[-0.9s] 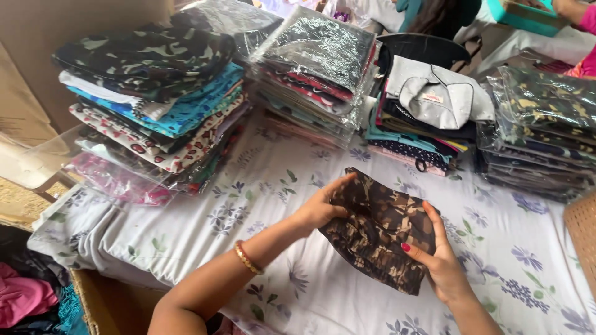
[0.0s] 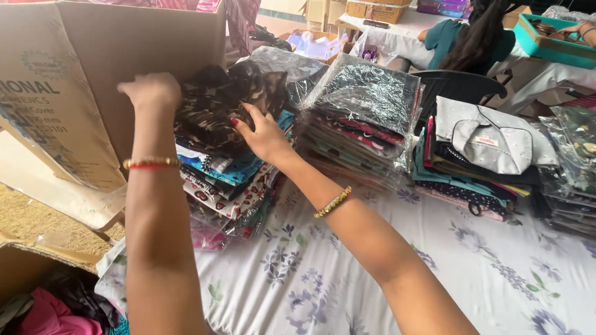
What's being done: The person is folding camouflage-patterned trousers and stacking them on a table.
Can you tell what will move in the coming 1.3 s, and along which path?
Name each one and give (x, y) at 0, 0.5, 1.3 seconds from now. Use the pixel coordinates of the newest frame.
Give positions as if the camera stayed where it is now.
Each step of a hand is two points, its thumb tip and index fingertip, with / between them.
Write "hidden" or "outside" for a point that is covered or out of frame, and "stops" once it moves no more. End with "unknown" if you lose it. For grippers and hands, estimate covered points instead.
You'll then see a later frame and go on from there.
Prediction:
folded brown camouflage trousers: (223, 104) (214, 125) (218, 130)
left hand: (165, 76)/(165, 66) (231, 108)/(233, 87) (217, 113)/(205, 100)
right hand: (236, 124)/(247, 99) (240, 127)/(253, 104) (239, 134)/(247, 111)

